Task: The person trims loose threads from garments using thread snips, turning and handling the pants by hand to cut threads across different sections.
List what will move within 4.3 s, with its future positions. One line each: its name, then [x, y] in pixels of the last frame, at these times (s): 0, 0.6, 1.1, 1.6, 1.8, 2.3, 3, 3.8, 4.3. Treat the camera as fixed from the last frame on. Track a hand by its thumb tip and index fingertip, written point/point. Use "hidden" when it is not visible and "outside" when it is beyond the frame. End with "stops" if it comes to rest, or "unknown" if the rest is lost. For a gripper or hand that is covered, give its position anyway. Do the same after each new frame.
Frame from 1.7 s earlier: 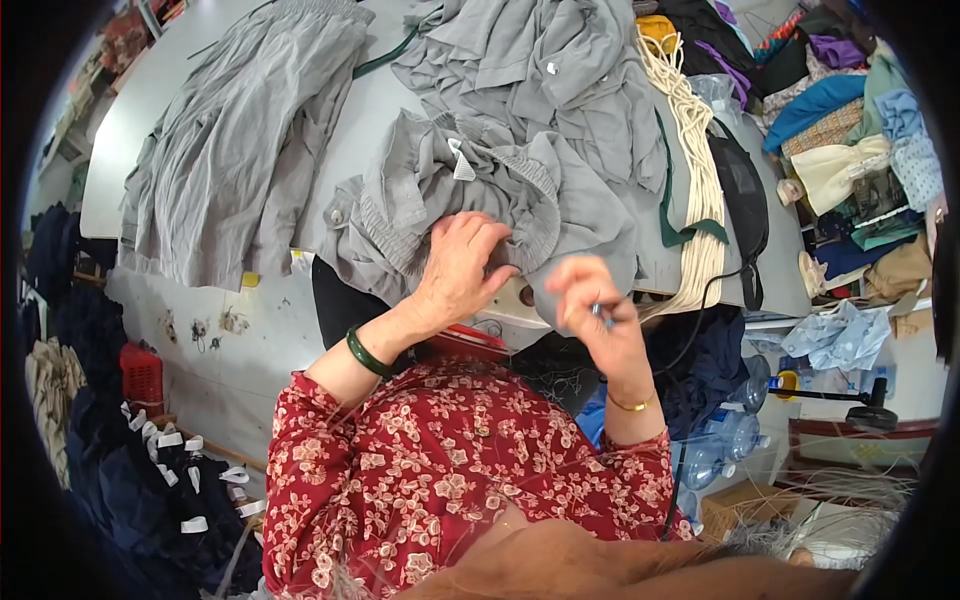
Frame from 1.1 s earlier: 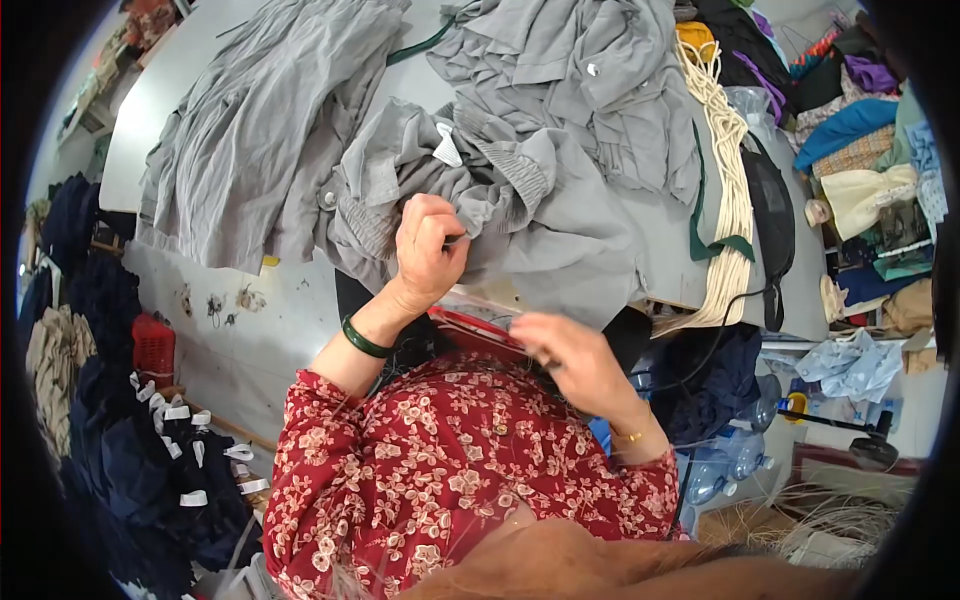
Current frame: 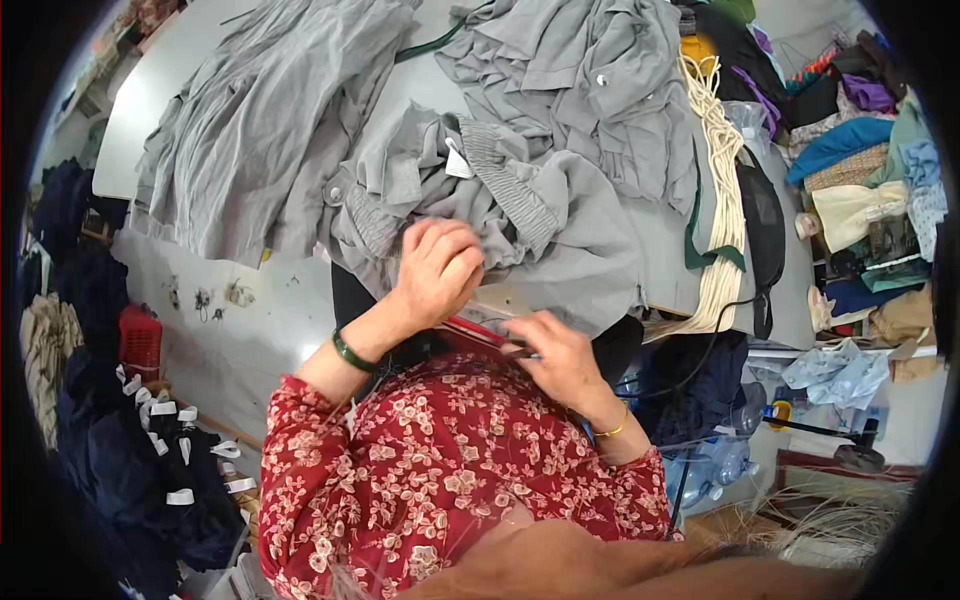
blue thread snips: [519, 346] [516, 194] [610, 156] [861, 62] [202, 88] outside outside [357, 5] outside
grey cargo shorts: [480, 217] [458, 213] [488, 200] [249, 235] [98, 324] [177, 51] [289, 98] [302, 127] [302, 123]
left hand: [476, 263]/[479, 256] [382, 181]/[369, 178] [400, 178]/[395, 158] unknown
right hand: [517, 339]/[524, 340] [519, 205]/[534, 184] [597, 160]/[606, 147] outside [121, 106]/[157, 65] outside outside [352, 13]/[355, 1] outside/[386, 8]

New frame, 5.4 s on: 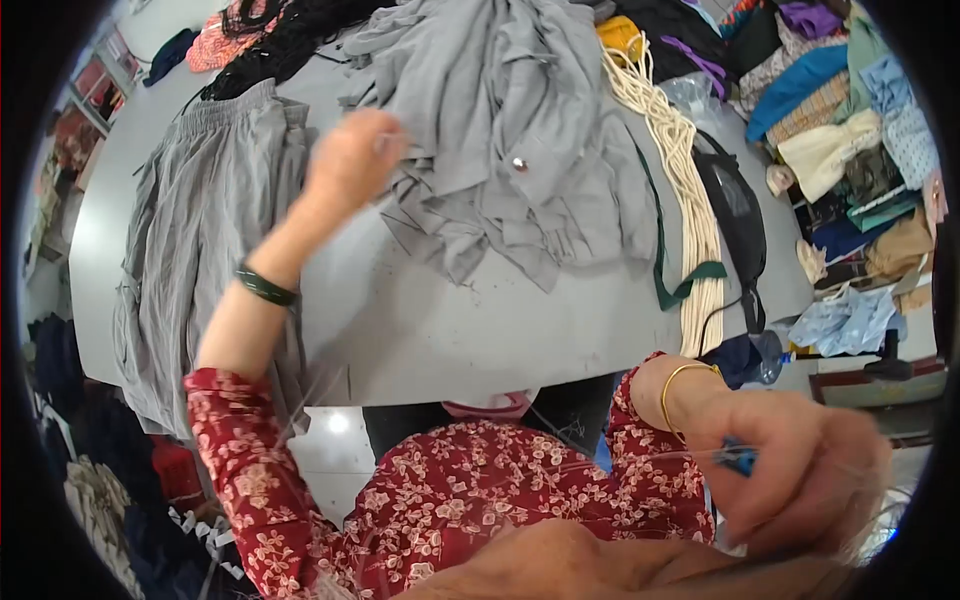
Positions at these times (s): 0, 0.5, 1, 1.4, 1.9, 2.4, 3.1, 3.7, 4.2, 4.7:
blue thread snips: [738, 457] [764, 487] [761, 500] [731, 527] [611, 351] [568, 413] [621, 349] [614, 368] [596, 385] [583, 396]
grey cargo shorts: [555, 135] [572, 144] [635, 152] [606, 257] [596, 269] [546, 275] [554, 264] [560, 268] [549, 276] [545, 272]
left hand: [393, 142]/[388, 126] [630, 228]/[641, 222] [594, 204]/[615, 179] [525, 355]/[555, 345] [533, 421]/[551, 412] [385, 362]/[391, 342] [470, 319]/[481, 307] [536, 405]/[552, 397] [540, 413]/[543, 407] [530, 378]/[539, 371]
right hand: [834, 552]/[828, 539] [800, 525]/[799, 524] [787, 531]/[784, 532] [760, 561]/[759, 555] [594, 358]/[620, 337] [559, 406]/[564, 396] [596, 350]/[593, 345] [608, 354]/[604, 347] [596, 367]/[590, 363] [577, 379]/[576, 375]

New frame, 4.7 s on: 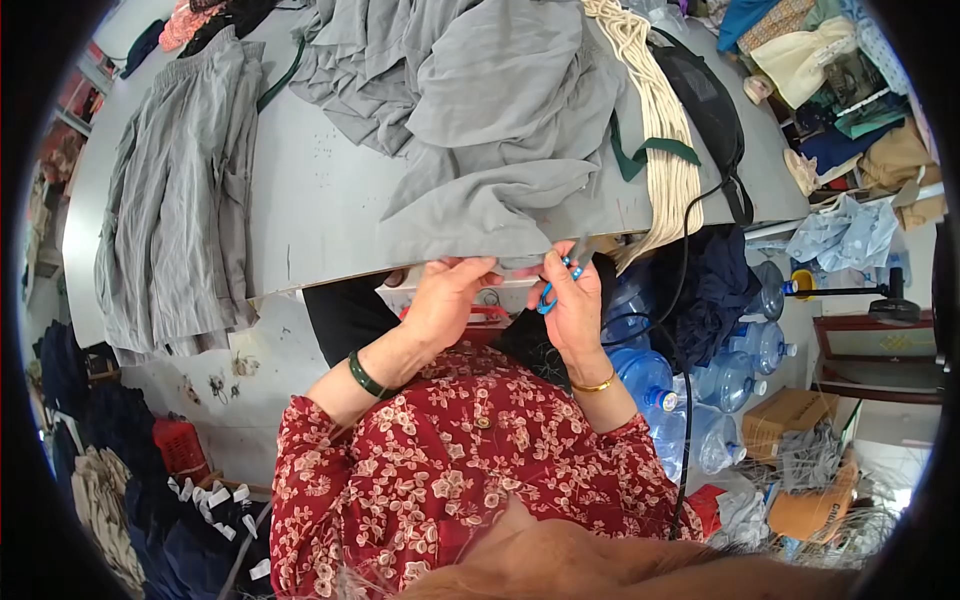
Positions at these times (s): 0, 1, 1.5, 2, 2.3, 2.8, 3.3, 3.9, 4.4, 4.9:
blue thread snips: [559, 280] [519, 284] [531, 297] [499, 371] [519, 333] [495, 318] [495, 330] [529, 328] [517, 329] [498, 311]
grey cargo shorts: [495, 142] [487, 147] [486, 158] [490, 163] [490, 167] [487, 166] [489, 167] [492, 171] stops
left hand: [487, 256]/[500, 251] [460, 252]/[469, 245] [470, 282]/[463, 288] [486, 288]/[488, 297] [476, 299]/[482, 302] [472, 305]/[473, 308] [471, 323]/[472, 306] [486, 307]/[490, 311] [485, 323]/[493, 331] [486, 334]/[489, 329]
right hand: [548, 257]/[547, 254] [504, 270]/[505, 249] [497, 296]/[507, 292] [473, 367]/[481, 356] [514, 325]/[496, 329] [492, 299]/[482, 327] [503, 322]/[492, 341] [525, 315]/[507, 317] [527, 324]/[511, 328] [505, 300]/[491, 315]

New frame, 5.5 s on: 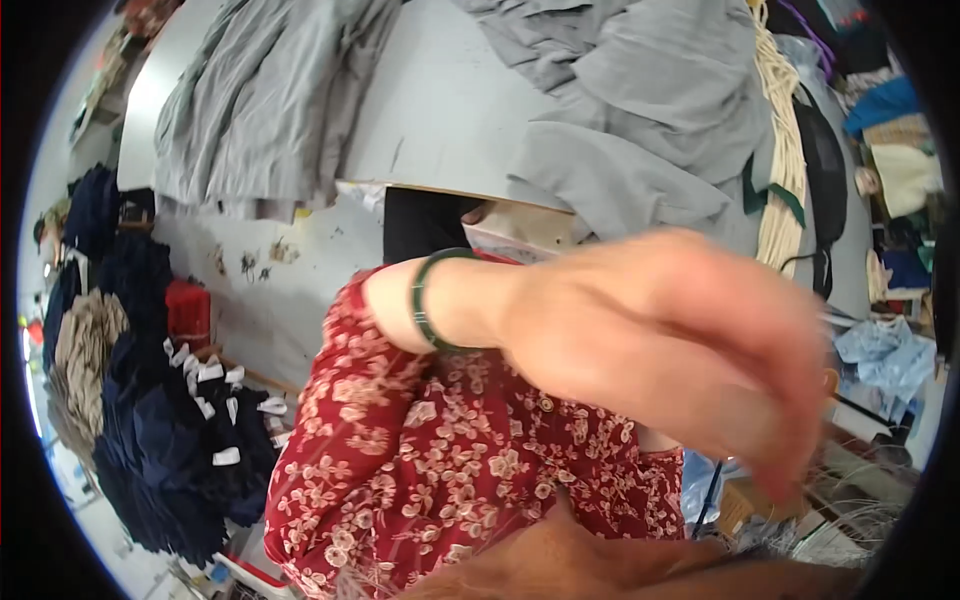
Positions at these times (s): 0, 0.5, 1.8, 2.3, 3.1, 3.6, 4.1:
blue thread snips: [766, 300] [854, 307] [572, 176] [648, 186] [841, 383] [820, 397] [778, 304]
grey cargo shorts: [653, 127] [722, 93] [678, 95] [696, 105] [667, 128] [667, 129] [664, 112]
left hand: [744, 446]/[758, 475] [650, 411]/[663, 404] [523, 88]/[511, 82] [577, 140]/[586, 132] [563, 108]/[563, 114] [564, 108]/[564, 116] [554, 107]/[555, 113]
right hand: [616, 289]/[634, 269] [848, 271]/[850, 268] [569, 188]/[585, 161] [627, 191]/[625, 182] [881, 411]/[868, 414] [876, 456]/[863, 458] [774, 281]/[781, 272]

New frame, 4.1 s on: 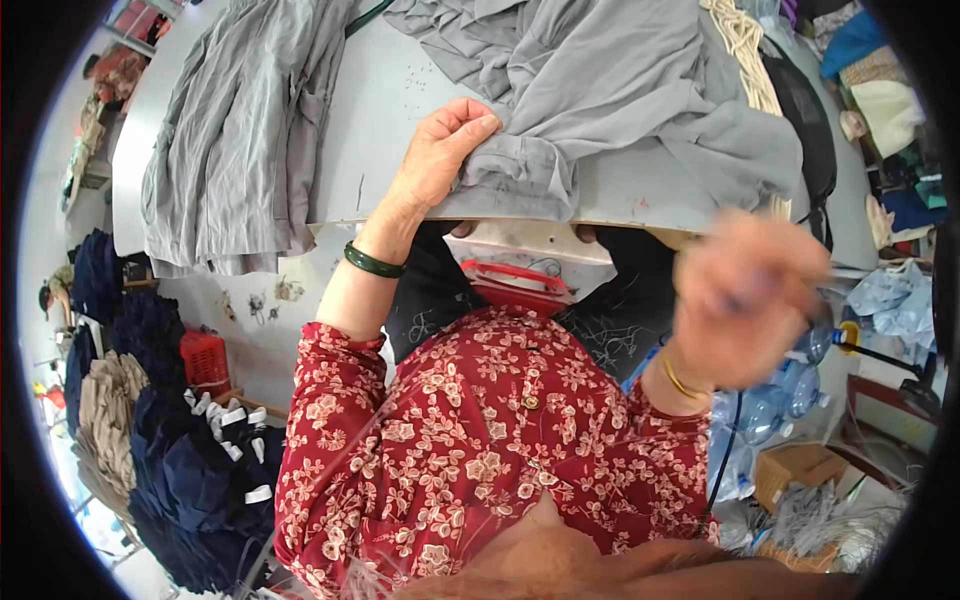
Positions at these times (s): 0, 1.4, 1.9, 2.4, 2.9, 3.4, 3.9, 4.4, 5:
blue thread snips: [742, 300] [589, 293] [543, 269] [545, 266] [737, 223] [757, 149] [564, 123] [664, 155] [681, 164]
grey cargo shorts: [615, 97] [620, 111] [623, 104] [621, 99] [654, 80] [628, 26] [631, 82] [609, 107] [632, 115]
left hand: [493, 120]/[496, 125] [547, 240]/[546, 253] [507, 245]/[502, 242] [510, 260]/[506, 261] [518, 207]/[511, 172] [520, 200]/[526, 192] [484, 141]/[480, 124] [396, 178]/[392, 170] [524, 162]/[531, 152]
right hand: [736, 273]/[744, 261] [556, 287]/[564, 276] [544, 240]/[517, 274] [541, 236]/[528, 276] [706, 209]/[707, 202] [723, 122]/[727, 105] [566, 124]/[578, 96] [632, 149]/[630, 141] [655, 142]/[653, 171]

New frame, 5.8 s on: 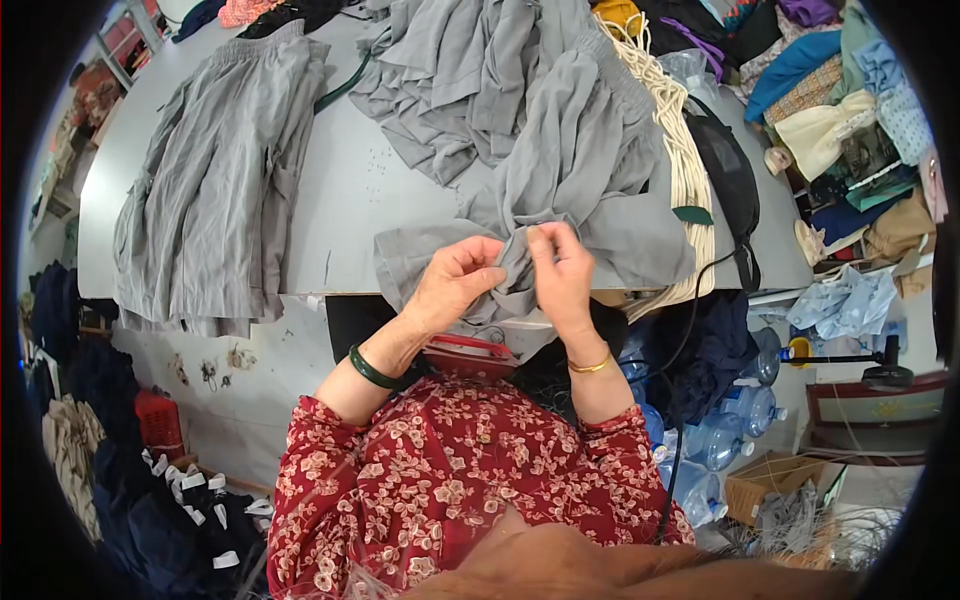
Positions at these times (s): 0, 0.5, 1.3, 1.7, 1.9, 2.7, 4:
blue thread snips: [552, 247] [565, 255] [522, 253] [587, 257] [605, 301] [572, 206] [521, 304]
left hand: [503, 273]/[510, 254] [506, 271]/[509, 278] [508, 274]/[503, 278] [492, 362]/[477, 356] [486, 394]/[477, 382] [476, 302]/[480, 301] [475, 274]/[487, 270]
right hand: [522, 240]/[533, 237] [526, 258]/[531, 262] [533, 275]/[531, 248] [575, 265]/[590, 242] [581, 292]/[595, 280] [549, 190]/[543, 209] [505, 297]/[518, 290]

